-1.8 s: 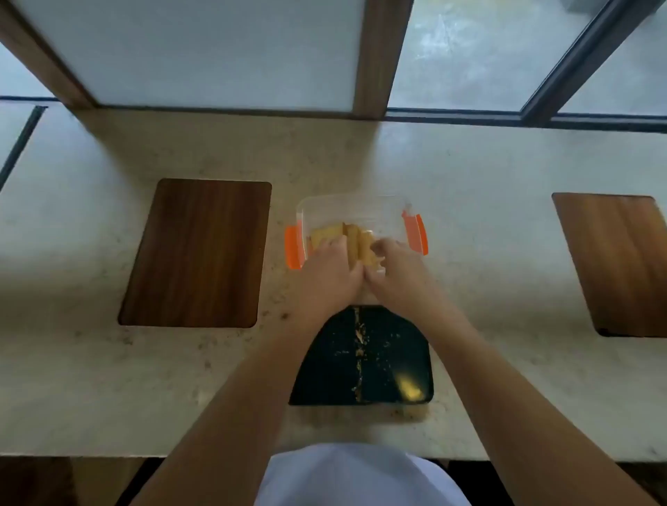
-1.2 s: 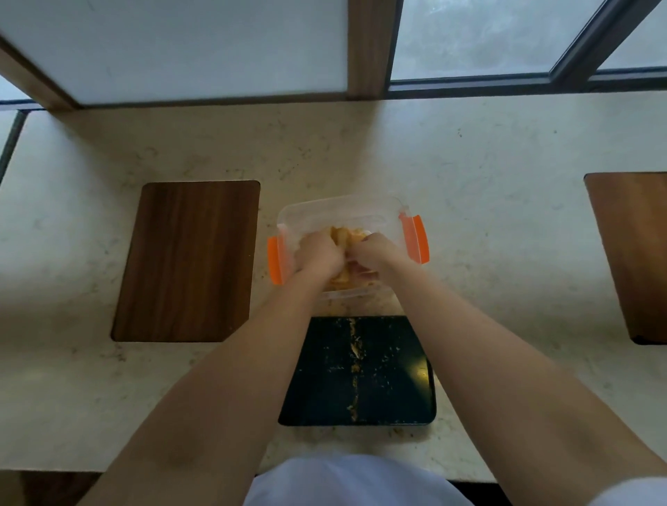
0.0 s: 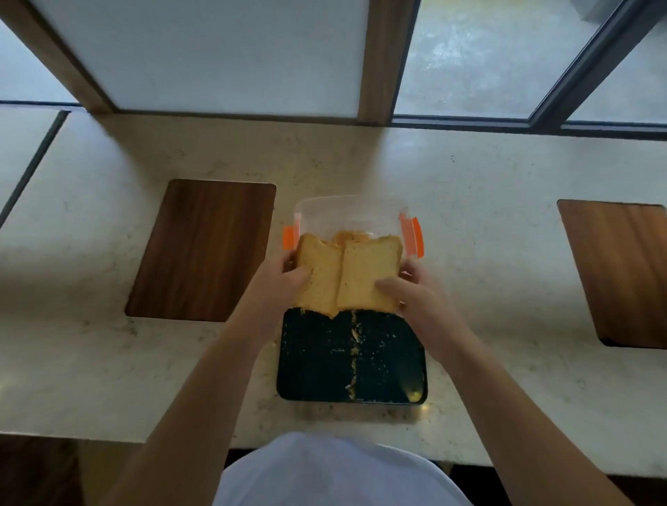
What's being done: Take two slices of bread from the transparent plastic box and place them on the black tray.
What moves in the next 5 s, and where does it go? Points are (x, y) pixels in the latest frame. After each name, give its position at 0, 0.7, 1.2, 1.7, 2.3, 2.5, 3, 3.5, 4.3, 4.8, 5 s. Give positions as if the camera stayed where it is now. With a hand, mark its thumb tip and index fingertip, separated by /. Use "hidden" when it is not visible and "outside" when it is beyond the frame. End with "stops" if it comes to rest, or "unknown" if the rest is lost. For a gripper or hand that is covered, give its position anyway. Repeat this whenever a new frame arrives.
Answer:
pale bread slice: (370, 274) (321, 339) (311, 332) (312, 332) stops
pale bread slice: (317, 275) (255, 356) (256, 351) (251, 359) (257, 360) (259, 359) (307, 372) (324, 357) (308, 375) stops
left hand: (310, 269)/(318, 258) (241, 359)/(245, 342) (243, 353)/(248, 338) (239, 358)/(242, 343) (246, 359)/(248, 345) (248, 357)/(250, 344) (300, 368)/(311, 352) (296, 359)/(292, 348) (282, 373)/(282, 370) (284, 372)/(282, 371) (291, 388)/(285, 369)
right hand: (374, 283)/(376, 268) (330, 332)/(326, 320) (321, 329)/(330, 303) (316, 361)/(339, 319) (318, 350)/(330, 313) (315, 347)/(332, 311) (313, 374)/(316, 343) (339, 347)/(341, 341) (328, 376)/(334, 362) (342, 366)/(342, 361) (342, 374)/(346, 361)

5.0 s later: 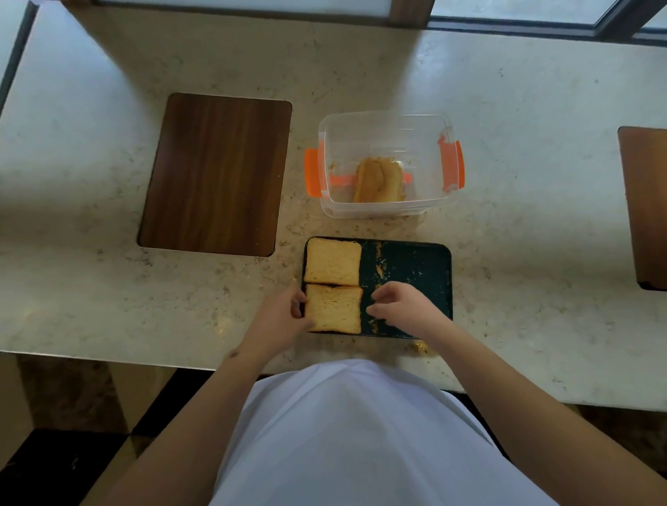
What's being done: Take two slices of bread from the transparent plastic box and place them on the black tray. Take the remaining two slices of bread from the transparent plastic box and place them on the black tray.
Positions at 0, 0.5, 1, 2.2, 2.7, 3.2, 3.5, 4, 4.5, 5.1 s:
brown crust bread slice: (378, 180) (378, 180) (378, 180) (382, 186) (402, 148) (396, 250) (391, 289) (421, 283) (414, 276) (416, 271)
pale bread slice: hidden hidden hidden hidden hidden hidden (369, 293) (364, 286) (361, 304) (364, 302)
left hand: (314, 321)/(307, 302) (314, 323)/(308, 299) (315, 313)/(315, 293) (362, 149)/(357, 168) (390, 129)/(391, 136) (386, 222)/(385, 225) (382, 268)/(375, 267) (349, 272)/(350, 270) (348, 284)/(349, 282) (352, 281)/(353, 279)
right hand: (366, 308)/(370, 296) (359, 307)/(366, 290) (359, 290)/(361, 285) (391, 168)/(401, 170) (403, 135)/(411, 127) (411, 225)/(405, 223) (404, 285)/(402, 284) (435, 283)/(434, 285) (420, 268)/(426, 251) (429, 294)/(425, 265)

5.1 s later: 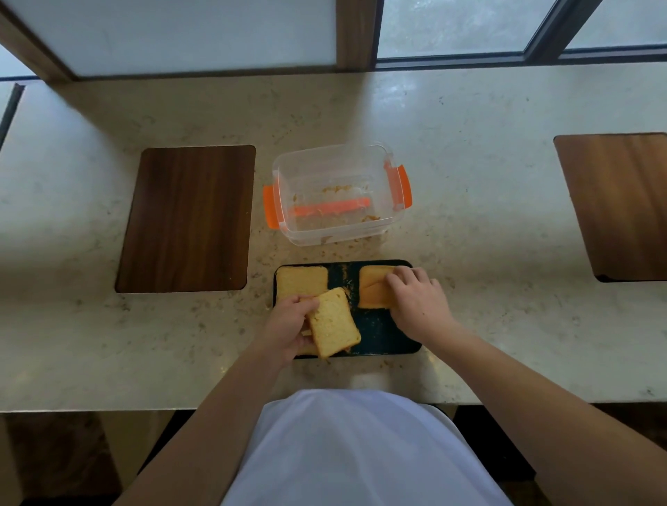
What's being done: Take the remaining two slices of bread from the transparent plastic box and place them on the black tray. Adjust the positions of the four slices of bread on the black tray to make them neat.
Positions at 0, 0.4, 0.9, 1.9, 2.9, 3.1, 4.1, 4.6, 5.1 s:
pale bread slice: (301, 283) (301, 283) (301, 283) (301, 283) (301, 283) (301, 283) (305, 292) (306, 291) (313, 291)
pale bread slice: (333, 322) (338, 319) (359, 303) (390, 327) (390, 326) (395, 333) stops
left hand: (318, 303)/(320, 302) (324, 301)/(326, 300) (341, 301)/(337, 292) (373, 328)/(358, 314) (350, 303)/(349, 289) (278, 302)/(268, 287) (288, 298)/(285, 287) (295, 295)/(287, 294) (297, 295)/(298, 292)
right hand: (396, 308)/(390, 280) (398, 300)/(389, 274) (386, 304)/(385, 308) (404, 325)/(413, 301) (407, 307)/(410, 290) (407, 304)/(412, 290) (329, 304)/(342, 285) (322, 304)/(333, 287) (330, 301)/(341, 283)

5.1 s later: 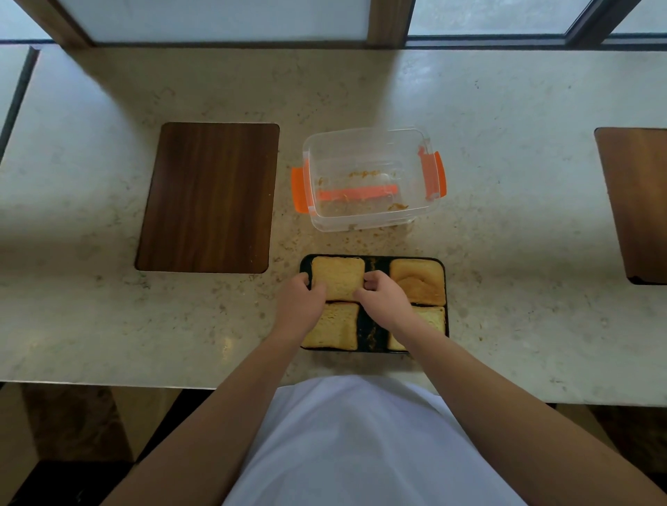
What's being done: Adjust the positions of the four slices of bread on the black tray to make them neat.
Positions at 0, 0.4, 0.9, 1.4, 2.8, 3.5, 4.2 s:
left hand: (322, 282)/(324, 280) (319, 285)/(323, 280) (311, 319)/(301, 329) (319, 314)/(316, 319) (340, 287)/(329, 270) (332, 281)/(328, 277) (328, 287)/(327, 285)
right hand: (356, 290)/(366, 272) (370, 293)/(378, 278) (353, 325)/(358, 315) (352, 326)/(357, 316) (363, 298)/(374, 288) (359, 297)/(367, 289) (352, 300)/(362, 290)

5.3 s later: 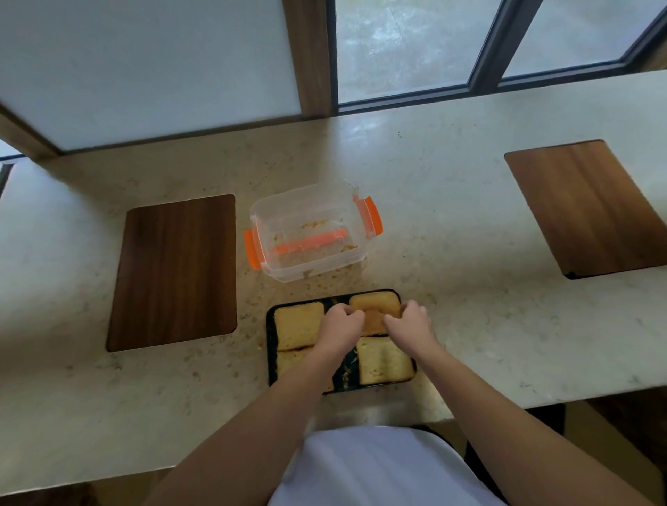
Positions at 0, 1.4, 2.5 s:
brown crust bread slice: (375, 313) (362, 317) (360, 316)
pale bread slice: (385, 359) (379, 359) (370, 362)
left hand: (358, 311)/(349, 306) (362, 349)/(357, 347) (349, 325)/(339, 315)
right hand: (385, 318)/(402, 309) (386, 351)/(407, 338) (376, 332)/(385, 326)

